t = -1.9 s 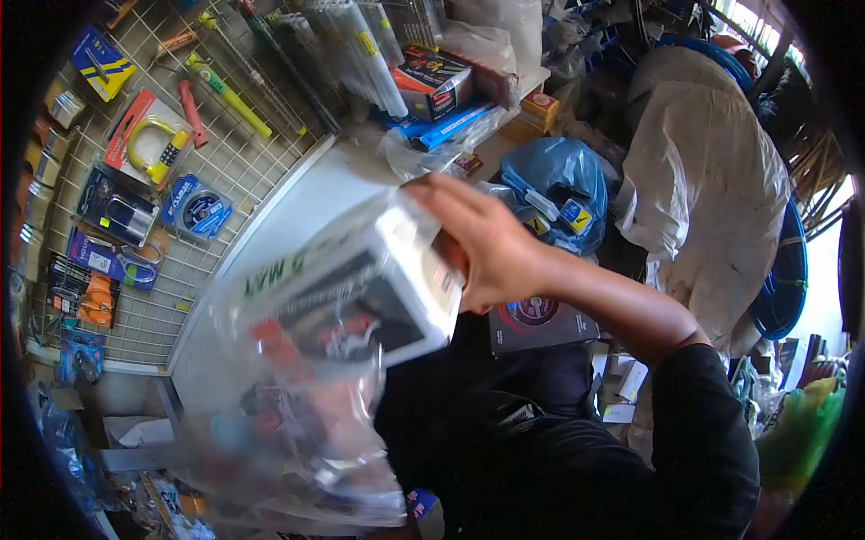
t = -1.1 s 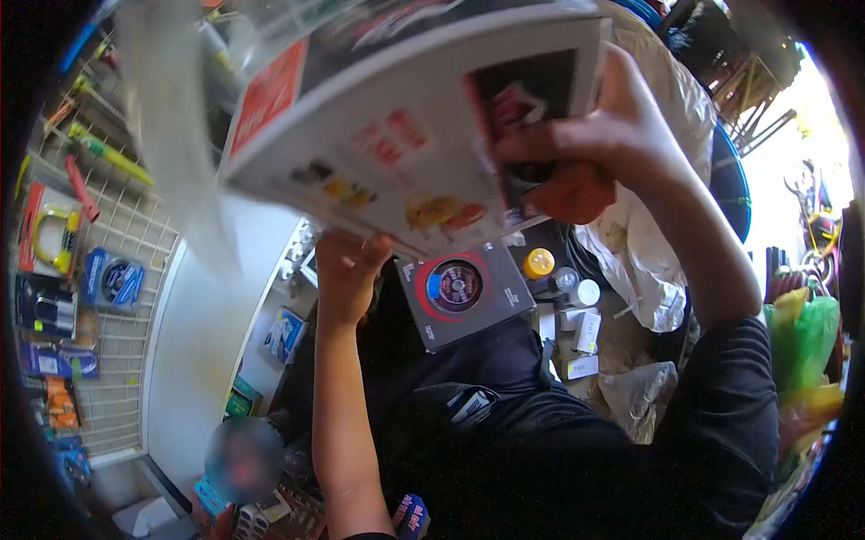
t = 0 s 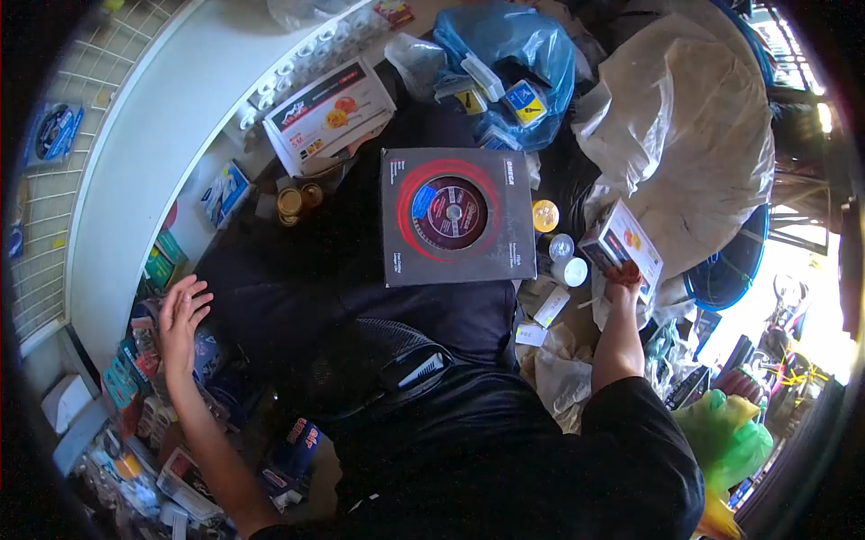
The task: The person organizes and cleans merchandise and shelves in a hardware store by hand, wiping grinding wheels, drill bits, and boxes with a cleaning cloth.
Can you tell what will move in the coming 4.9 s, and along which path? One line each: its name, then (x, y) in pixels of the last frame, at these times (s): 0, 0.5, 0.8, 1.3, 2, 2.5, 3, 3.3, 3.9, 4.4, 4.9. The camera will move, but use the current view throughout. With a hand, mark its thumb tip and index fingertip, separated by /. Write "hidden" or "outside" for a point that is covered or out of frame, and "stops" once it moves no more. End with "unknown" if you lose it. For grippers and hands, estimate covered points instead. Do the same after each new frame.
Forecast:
white tape-measure carton: (624, 246) (625, 244) (593, 279) stops
orange cleaning cloth: (623, 274) (620, 274) (584, 158) (258, 316) (200, 268) (288, 271) (278, 272) (193, 151) (141, 156) (105, 216) (139, 180)
left hand: (184, 291)/(192, 276) (222, 314)/(220, 302) (227, 332)/(214, 306) (272, 355)/(264, 336) (211, 284)/(214, 277) (281, 269)/(291, 262) (265, 282)/(260, 256) (212, 289)/(197, 258) (223, 280)/(192, 272) stops
right hand: (640, 263)/(634, 267) (641, 265)/(625, 255) (614, 168)/(589, 144) (281, 330)/(260, 299) (463, 207)/(454, 183) (454, 202)/(448, 186) (323, 298)/(275, 254) (214, 163)/(178, 162) (164, 183)/(136, 181) (117, 213)/(102, 219) (171, 196)/(147, 206)

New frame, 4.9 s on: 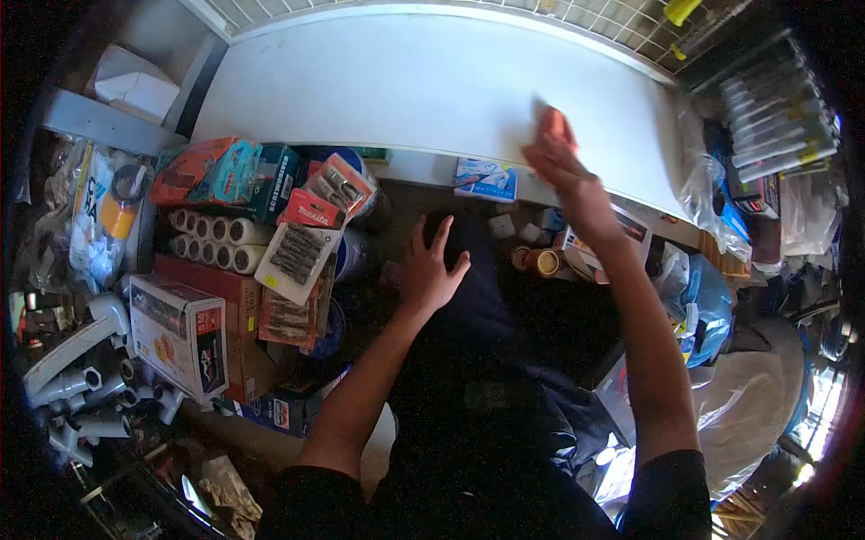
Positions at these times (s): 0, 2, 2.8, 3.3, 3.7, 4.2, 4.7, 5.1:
orange cleaning cloth: (554, 132) (675, 140) (458, 23) (627, 70) (538, 39) (391, 1) (562, 43) (393, 3)
right hand: (556, 181)/(532, 152) (666, 144)/(664, 128) (427, 34)/(429, 35) (635, 79)/(638, 62) (526, 44)/(524, 32) (419, 6)/outside (543, 43)/(542, 40) (425, 2)/outside

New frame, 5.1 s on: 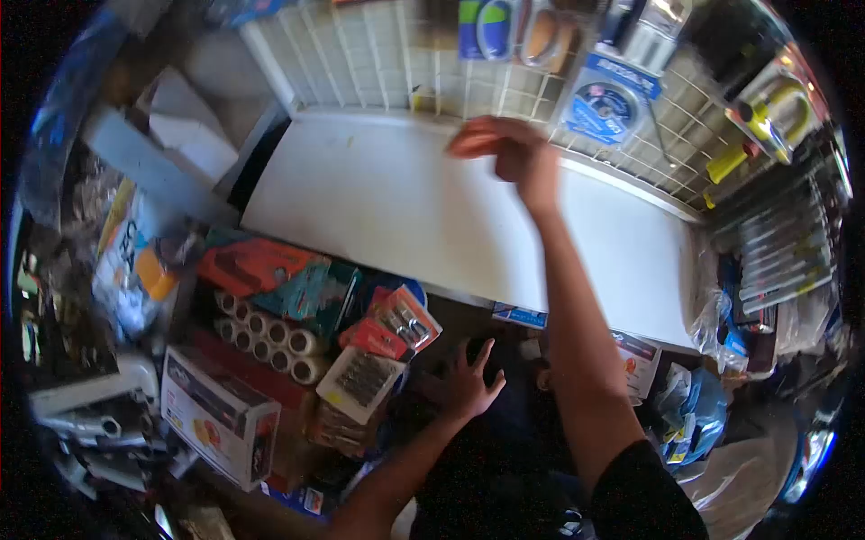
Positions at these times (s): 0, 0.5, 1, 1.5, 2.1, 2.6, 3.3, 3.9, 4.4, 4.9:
orange cleaning cloth: (476, 138) (570, 220) (546, 223) (504, 250) (483, 248) (348, 210) (258, 206) (245, 150) (494, 237) (247, 195)
left hand: (500, 374)/(489, 342) (501, 372)/(487, 341) (500, 375)/(486, 343) (510, 389)/(504, 363) (527, 276)/(493, 251) (382, 217)/(362, 217) (297, 195)/(294, 198) (240, 153)/(244, 152) (476, 253)/(495, 231) (256, 169)/(251, 168)
right hand: (513, 155)/(499, 136) (548, 237)/(547, 225) (544, 230)/(543, 210) (606, 249)/(607, 234) (614, 272)/(620, 252) stops

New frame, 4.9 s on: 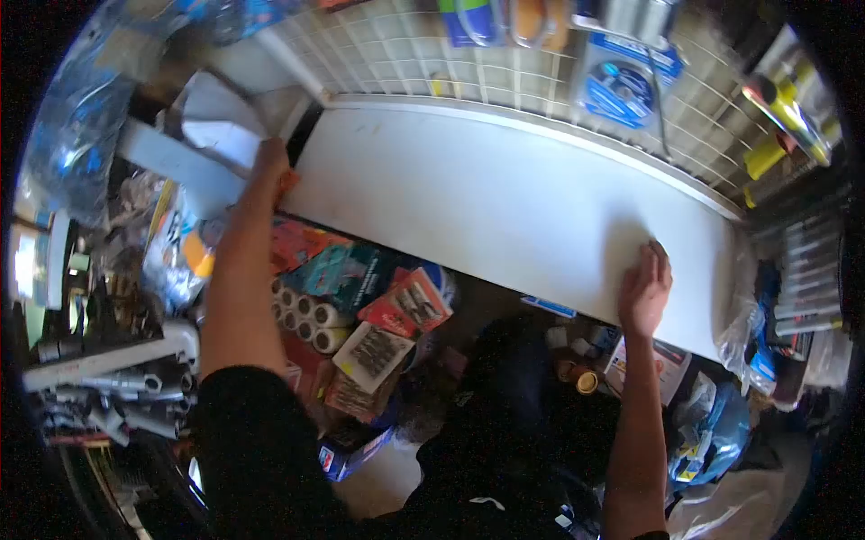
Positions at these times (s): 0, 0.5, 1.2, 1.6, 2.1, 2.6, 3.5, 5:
orange cleaning cloth: (286, 180) (607, 228) (346, 119) (495, 180) (534, 189) (570, 199) (385, 114) (369, 104)
left hand: (292, 156)/(288, 155) (602, 228)/(611, 219) (353, 122)/(349, 124) (483, 190)/(497, 180) (306, 142)/(302, 139) (539, 222)/(551, 216) (374, 120)/(380, 115) (370, 124)/(373, 114)

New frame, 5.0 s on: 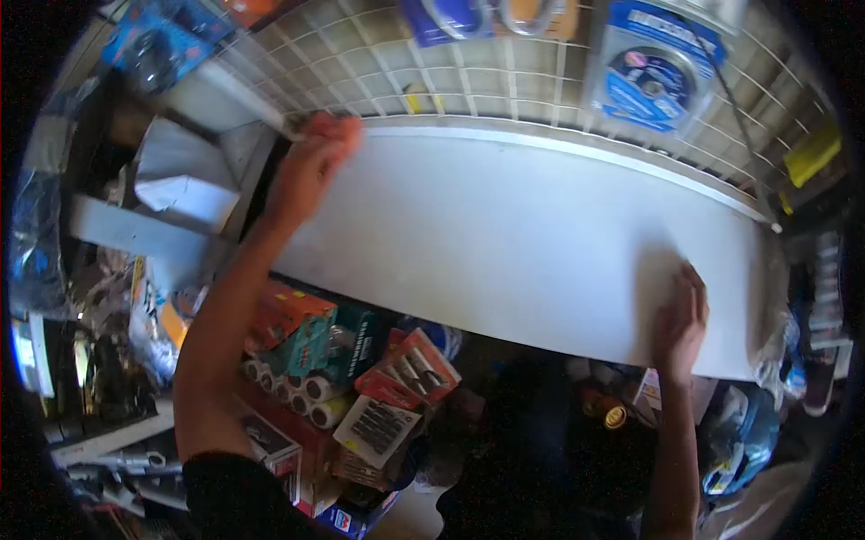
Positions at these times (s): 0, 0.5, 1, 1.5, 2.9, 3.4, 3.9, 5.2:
orange cleaning cloth: (335, 134) (639, 261) (353, 167) (342, 178) (545, 221) (670, 208) (421, 149) (285, 167)
grey and red grinding wheel box: hidden hidden (672, 460) (692, 494) hidden hidden hidden hidden
left hand: (337, 160)/(339, 146) (625, 276)/(645, 272) (337, 180)/(354, 158) (333, 194)/(354, 163) (537, 239)/(562, 218) (671, 229)/(675, 221) (416, 164)/(429, 151) (293, 153)/(289, 159)
right hand: (674, 307)/(680, 274) (670, 304)/(682, 279) (649, 455)/(669, 433) (680, 495)/(708, 474) (702, 338)/(728, 308) (729, 297)/(738, 275) stops

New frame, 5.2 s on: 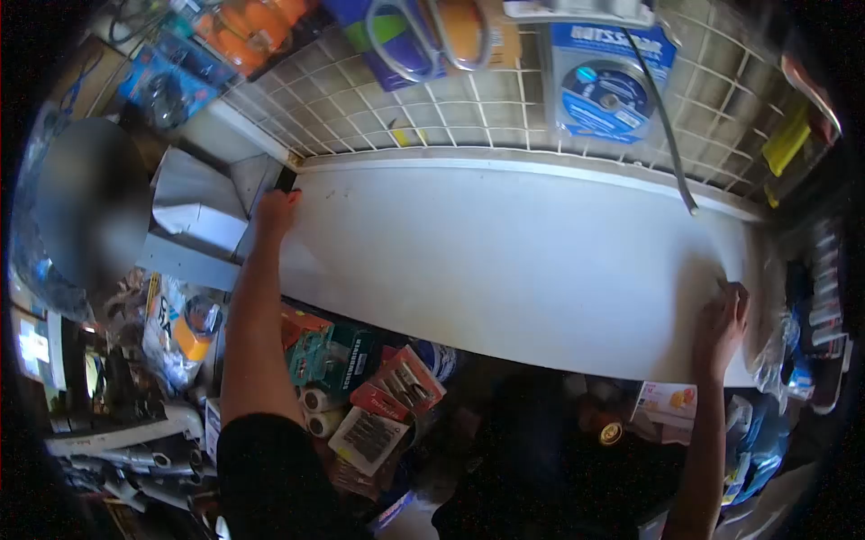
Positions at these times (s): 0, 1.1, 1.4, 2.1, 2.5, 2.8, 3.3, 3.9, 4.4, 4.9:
orange cleaning cloth: (289, 197) (388, 278) (258, 232) (307, 244) (539, 335) (329, 230) (539, 267) (289, 214) (500, 254) (253, 261)
left hand: (297, 185)/(293, 190) (357, 283)/(365, 275) (248, 229)/(246, 220) (308, 253)/(319, 243) (486, 366)/(498, 345) (336, 258)/(339, 243) (471, 309)/(483, 296) (293, 218)/(297, 211) (464, 246)/(477, 231) (333, 231)/(324, 223)

